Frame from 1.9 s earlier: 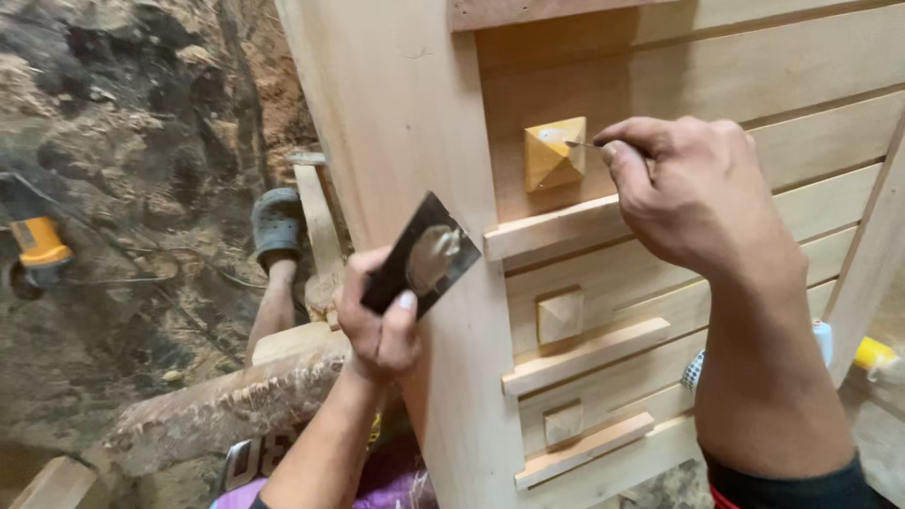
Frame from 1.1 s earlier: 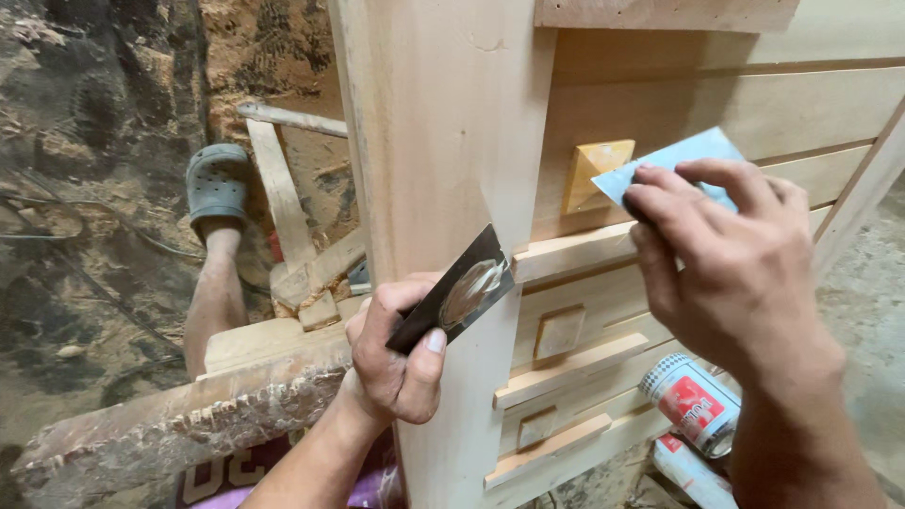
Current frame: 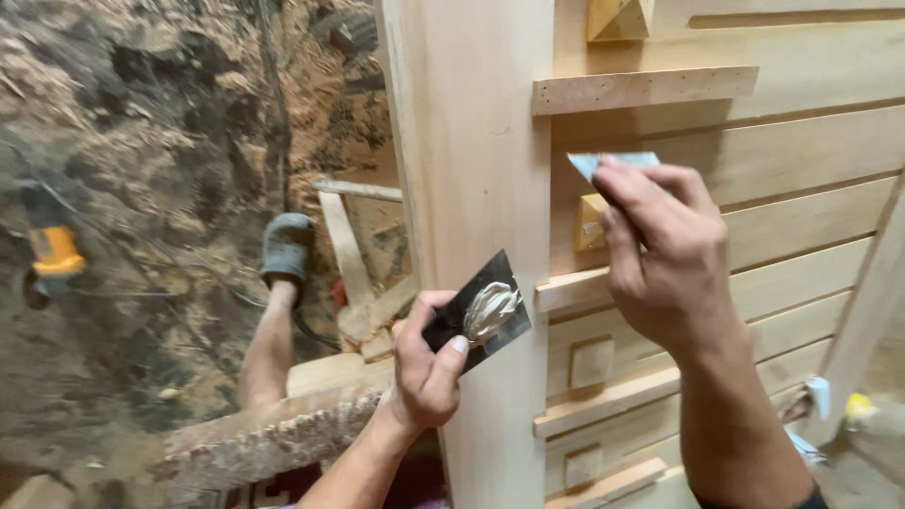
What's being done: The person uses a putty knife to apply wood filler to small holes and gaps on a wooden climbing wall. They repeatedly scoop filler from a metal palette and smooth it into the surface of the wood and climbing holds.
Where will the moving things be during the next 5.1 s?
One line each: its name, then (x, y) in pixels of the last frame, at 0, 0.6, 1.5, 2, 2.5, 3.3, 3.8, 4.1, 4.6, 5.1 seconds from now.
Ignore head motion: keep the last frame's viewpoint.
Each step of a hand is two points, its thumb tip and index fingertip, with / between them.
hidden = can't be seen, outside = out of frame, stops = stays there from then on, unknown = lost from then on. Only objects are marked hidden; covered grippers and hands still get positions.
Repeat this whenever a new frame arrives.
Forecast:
dark metal palette with wood filler: (479, 312) (256, 322) outside (99, 248) (221, 134) (630, 144) (636, 142) (632, 153) (633, 148) (629, 157)
flat metal putty scraper: (614, 165) (666, 141) (648, 210) (602, 261) (622, 300) (561, 298) (595, 297) (584, 285) (587, 287) (573, 290)
left hand: (456, 339)/(461, 304) (228, 353)/(241, 309) outside (21, 251)/(82, 183) (173, 110)/(207, 50) (621, 153)/(645, 131) (661, 116)/(641, 113) (655, 126)/(637, 123) (658, 122)/(635, 117) (652, 134)/(627, 130)
right hand: (610, 211)/(607, 175) (632, 173)/(637, 132) (611, 233)/(631, 203) (591, 282)/(591, 269) (586, 292)/(608, 276) (534, 298)/(554, 279) (570, 285)/(589, 275) (562, 279)/(577, 270) (565, 276)/(585, 264) (557, 292)/(571, 278)

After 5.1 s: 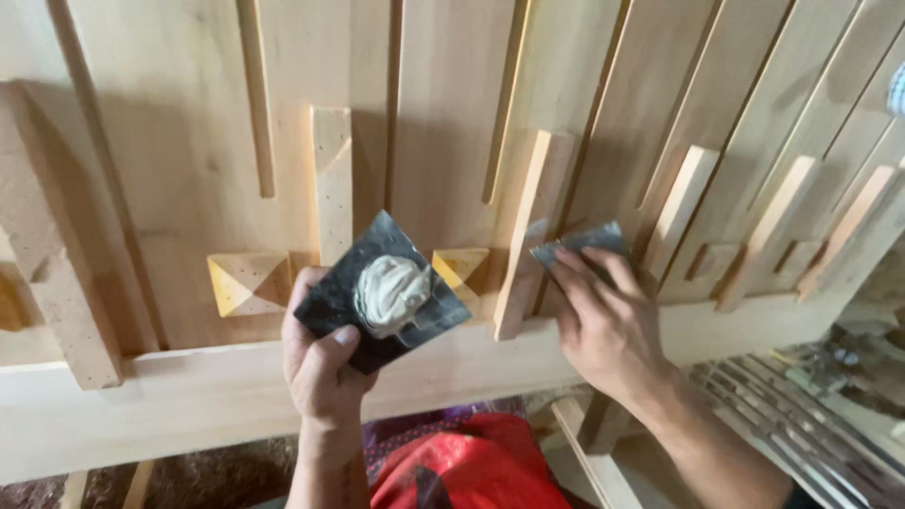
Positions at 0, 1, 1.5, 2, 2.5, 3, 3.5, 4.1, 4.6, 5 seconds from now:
dark metal palette with wood filler: (382, 293) (439, 278) (419, 272) (398, 276) (382, 265) (429, 268) (411, 289) (365, 265) (371, 312) (377, 359)
flat metal putty scraper: (584, 250) (487, 319) (626, 216) (592, 229) (609, 187) (579, 266) (521, 268) (521, 288) (567, 269) (598, 271)
left hand: (344, 330)/(353, 288) (412, 309)/(420, 252) (388, 309)/(386, 255) (369, 319)/(381, 263) (355, 309)/(351, 257) (382, 303)/(388, 243) (368, 315)/(390, 262) (335, 309)/(336, 247) (316, 338)/(357, 289) (329, 368)/(387, 336)
right hand: (563, 289)/(560, 260) (489, 373)/(473, 340) (575, 265)/(580, 235) (563, 267)/(559, 234) (573, 224)/(574, 195) (583, 309)/(567, 255) (524, 326)/(509, 284) (541, 326)/(522, 292) (568, 300)/(567, 266) (584, 299)/(581, 268)

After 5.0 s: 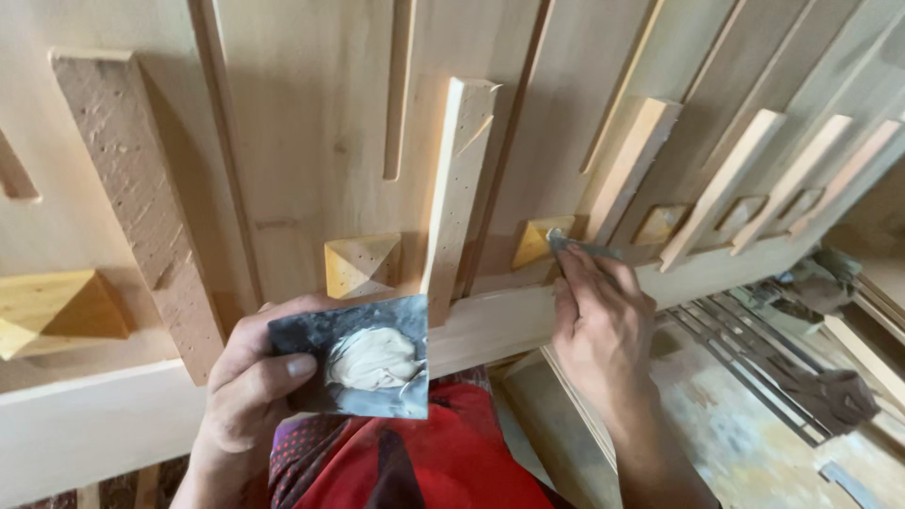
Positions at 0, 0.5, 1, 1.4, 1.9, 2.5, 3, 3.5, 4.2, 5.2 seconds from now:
dark metal palette with wood filler: (353, 356) (368, 348) (358, 346) (361, 343) (297, 370) (266, 375) (261, 366) (231, 369) (318, 382) outside
flat metal putty scraper: (583, 249) (562, 238) (577, 238) (570, 248) (487, 221) (418, 250) (402, 252) (453, 281) (532, 373) outside
left hand: (299, 374)/(362, 328) (312, 356)/(362, 313) (294, 362)/(346, 308) (293, 364)/(347, 309) (228, 418)/(273, 352) (247, 421)/(248, 359) (247, 411)/(241, 353) (229, 416)/(225, 359) (295, 431)/(294, 363) unknown
right hand: (567, 278)/(565, 246) (570, 269)/(564, 239) (595, 267)/(586, 234) (596, 257)/(581, 233) (502, 244)/(494, 220) (432, 305)/(389, 281) (425, 307)/(380, 280) (477, 335)/(429, 309) (585, 368)/(531, 331) outside

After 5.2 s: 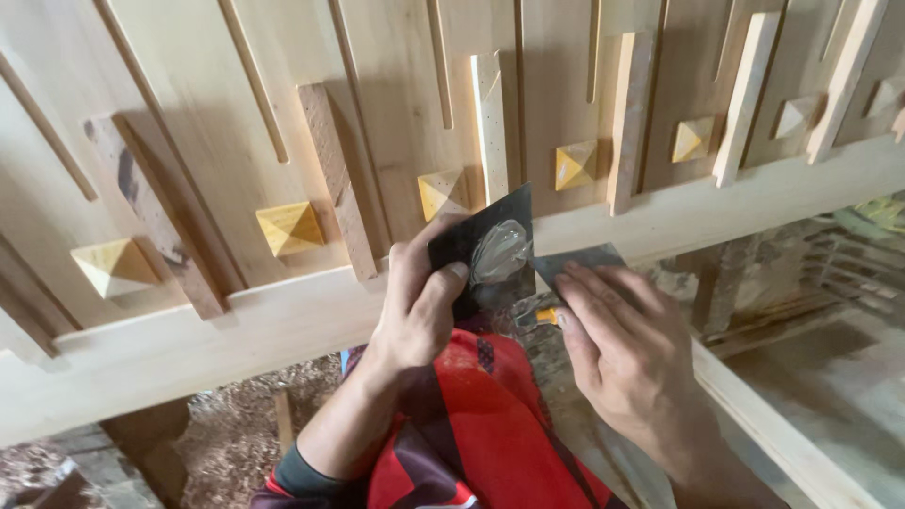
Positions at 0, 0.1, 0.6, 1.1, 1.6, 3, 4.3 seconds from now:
dark metal palette with wood filler: (488, 254) (495, 241) (456, 183) (451, 165) (430, 178) (432, 176) (494, 195)
flat metal putty scraper: (580, 269) (569, 266) (591, 199) (590, 172) (609, 184) (613, 165) (601, 231)
left hand: (457, 268)/(484, 229) (464, 256)/(488, 218) (427, 191)/(438, 161) (418, 178)/(428, 151) (398, 194)/(399, 166) (401, 189)/(414, 170) (457, 196)/(478, 168)
right hand: (566, 308)/(564, 274) (564, 301)/(562, 268) (597, 207)/(600, 183) (590, 206)/(594, 175) (613, 200)/(614, 176) (620, 181)/(614, 160) (605, 268)/(601, 217)

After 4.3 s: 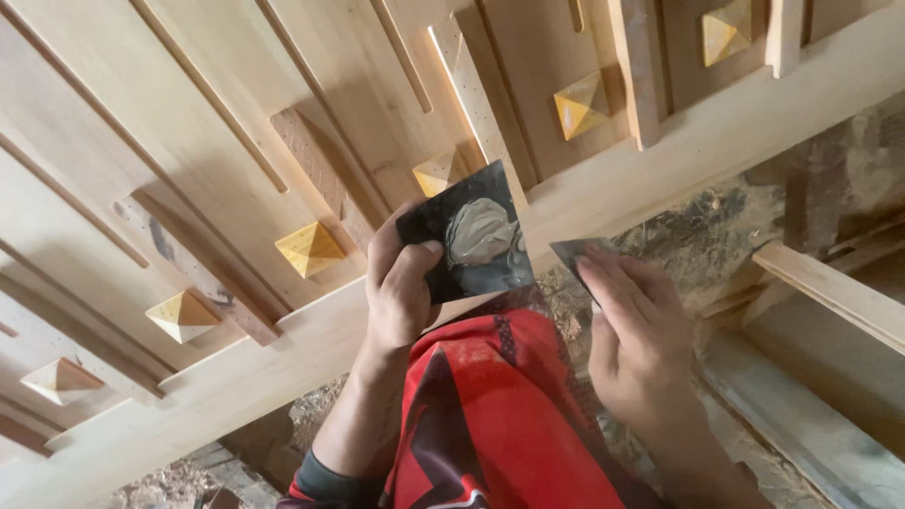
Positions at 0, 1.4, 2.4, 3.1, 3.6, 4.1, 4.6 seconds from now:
dark metal palette with wood filler: (468, 235) (430, 221) (431, 227) (443, 238) (427, 245) (455, 277) (457, 492)
flat metal putty scraper: (581, 262) (589, 165) (595, 150) (608, 177) (610, 203) (554, 344) outside
left hand: (429, 246)/(447, 209) (401, 241)/(414, 214) (399, 245)/(408, 212) (412, 254)/(424, 225) (397, 262)/(400, 224) (406, 303)/(407, 247) outside/(412, 464)
right hand: (594, 298)/(576, 250) (611, 153)/(611, 144) (585, 150)/(596, 143) (620, 176)/(610, 161) (625, 208)/(623, 175) (566, 374)/(561, 331) outside

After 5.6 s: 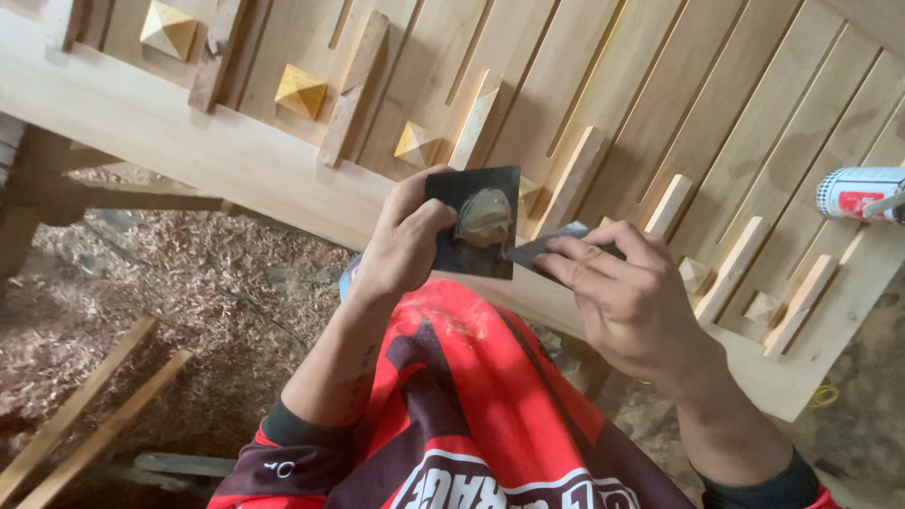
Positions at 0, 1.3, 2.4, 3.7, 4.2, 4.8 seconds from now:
dark metal palette with wood filler: (472, 222) (402, 205) (409, 201) (417, 197) (416, 198) (404, 195)
flat metal putty scraper: (557, 247) (496, 32) (506, 25) (471, 63) (469, 71) (469, 95)
left hand: (445, 209)/(468, 189) (374, 201)/(394, 186) (380, 199)/(402, 187) (389, 199)/(404, 183) (391, 201)/(403, 183) (382, 199)/(397, 182)
right hand: (581, 280)/(547, 257) (493, 65)/(480, 51) (502, 61)/(491, 53) (474, 84)/(463, 76) (473, 94)/(461, 82) (470, 123)/(457, 111)

